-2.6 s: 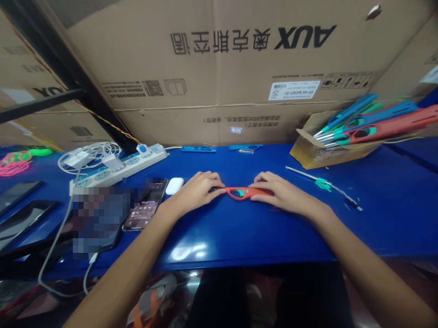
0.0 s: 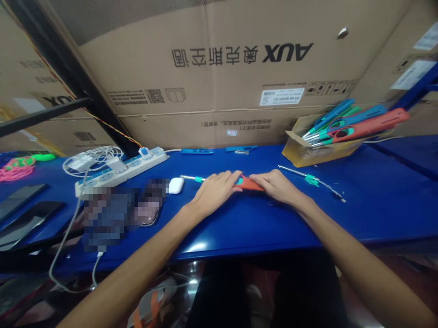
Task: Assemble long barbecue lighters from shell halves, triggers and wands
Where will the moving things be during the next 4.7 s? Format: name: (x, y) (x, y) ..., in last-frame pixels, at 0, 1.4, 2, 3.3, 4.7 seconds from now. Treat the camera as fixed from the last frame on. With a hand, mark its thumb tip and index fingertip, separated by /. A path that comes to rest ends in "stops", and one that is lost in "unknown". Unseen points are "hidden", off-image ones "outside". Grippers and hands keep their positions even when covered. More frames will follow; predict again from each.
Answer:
left hand: (241, 189)/(240, 174) (238, 186)/(238, 179) (239, 187)/(238, 181) (239, 186)/(242, 177) (241, 190)/(246, 183)
right hand: (248, 179)/(263, 193) (245, 188)/(249, 186) (244, 189)/(249, 186) (344, 187)/(347, 194) (260, 181)/(263, 188)

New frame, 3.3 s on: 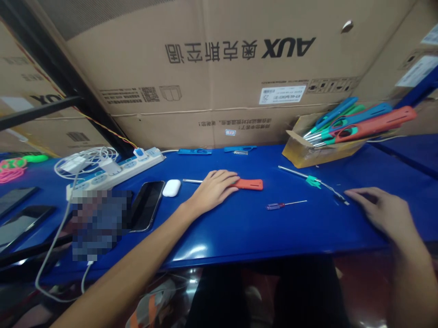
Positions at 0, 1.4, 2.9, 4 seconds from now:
red barbecue lighter: (241, 184) (243, 189) (254, 212) (257, 213)
small purple-handled screwdriver: (281, 205) (281, 205) (323, 193) (302, 198)
left hand: (238, 188)/(240, 178) (239, 193)/(245, 185) (252, 217)/(259, 209) (254, 217)/(262, 208)
right hand: (345, 189)/(349, 195) (259, 183)/(262, 190) (327, 189)/(333, 172) (300, 195)/(315, 179)

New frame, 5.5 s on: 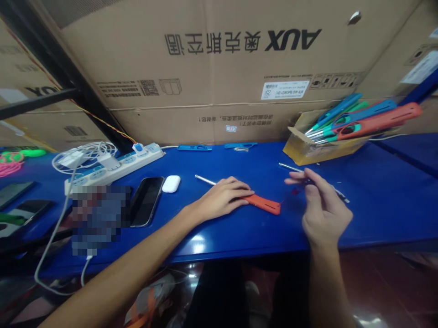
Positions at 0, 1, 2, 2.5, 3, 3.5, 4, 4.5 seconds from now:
right hand: (304, 185)/(304, 169) (294, 185)/(298, 174) (295, 184)/(299, 176) (298, 182)/(297, 172) (304, 180)/(303, 173) (306, 181)/(303, 167) (295, 186)/(295, 177) (300, 182)/(301, 171)

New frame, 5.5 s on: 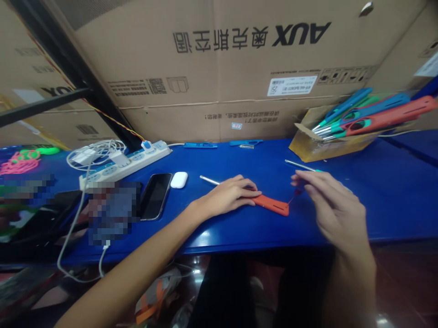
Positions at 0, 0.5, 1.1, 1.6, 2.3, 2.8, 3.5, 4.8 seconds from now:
red barbecue lighter: (260, 200) (260, 199) (259, 198) (260, 199) (252, 190) (243, 185) (233, 165) (239, 162)
small purple-handled screwdriver: (298, 191) (302, 190) (302, 189) (308, 185) (313, 175) (265, 164) hidden hidden
left hand: (256, 204)/(265, 197) (256, 204)/(263, 196) (256, 205)/(262, 196) (257, 205)/(262, 194) (253, 197)/(255, 183) (238, 189)/(233, 183) (228, 166)/(229, 159) (238, 186)/(230, 194)
right hand: (305, 187)/(292, 176) (312, 184)/(303, 171) (302, 184)/(301, 168) (316, 180)/(311, 167) (307, 168)/(317, 172) (263, 164)/(274, 167) (234, 168)/(244, 169) (243, 166)/(245, 168)

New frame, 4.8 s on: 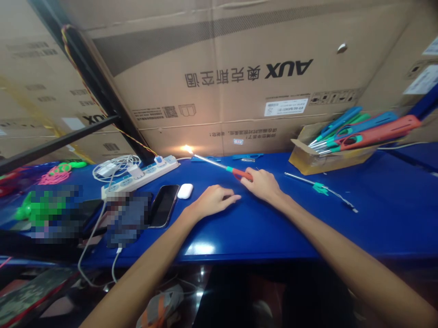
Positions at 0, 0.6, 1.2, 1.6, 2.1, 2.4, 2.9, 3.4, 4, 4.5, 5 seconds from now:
red barbecue lighter: (241, 174) (260, 152) (291, 141) (317, 132) (353, 120) stops
blue lighter shell half: (207, 159) (207, 159) (207, 159) (207, 159) (207, 159) (204, 160) (206, 162) (229, 173) (243, 184) (237, 185) (237, 185)
metal lighter wand with wires: (313, 183) (313, 183) (313, 183) (313, 183) (313, 183) (313, 183) (313, 183) (312, 182) (287, 175) (236, 178) (237, 195)
green plastic trigger: (320, 190) (320, 190) (320, 190) (320, 190) (320, 190) (320, 190) (320, 190) (320, 190) (301, 195) (297, 190) (297, 190)
left hand: (239, 197)/(232, 205) (239, 196)/(233, 203) (243, 197)/(231, 205) (242, 197)/(231, 205) (238, 199)/(229, 207) (238, 201)/(230, 208) (223, 176)/(217, 168) (225, 184)/(225, 180) (231, 189)/(237, 171) (237, 184)/(242, 167) (241, 193)/(240, 176)
right hand: (244, 178)/(247, 180) (264, 153)/(264, 166) unknown

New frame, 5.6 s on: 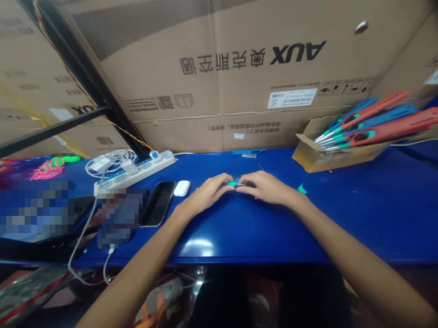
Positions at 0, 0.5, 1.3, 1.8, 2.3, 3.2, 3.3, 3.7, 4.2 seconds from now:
metal lighter wand with wires: (232, 184) (222, 180) (214, 165) (215, 165) (217, 172) (226, 184) (227, 183) (231, 184) (234, 186)
left hand: (233, 187)/(235, 183) (228, 183)/(234, 180) (214, 166)/(217, 169) (215, 166)/(218, 168) (220, 173)/(221, 171) (228, 184)/(230, 185) (228, 183)/(229, 184) (229, 185)/(232, 186) (231, 189)/(234, 189)
right hand: (236, 189)/(240, 193) (239, 180)/(237, 181) (249, 187)/(246, 180) (245, 173)/(243, 174) (247, 176)/(249, 177) (252, 186)/(256, 189) (252, 184)/(256, 188) (254, 186)/(259, 190) (255, 189)/(262, 193)

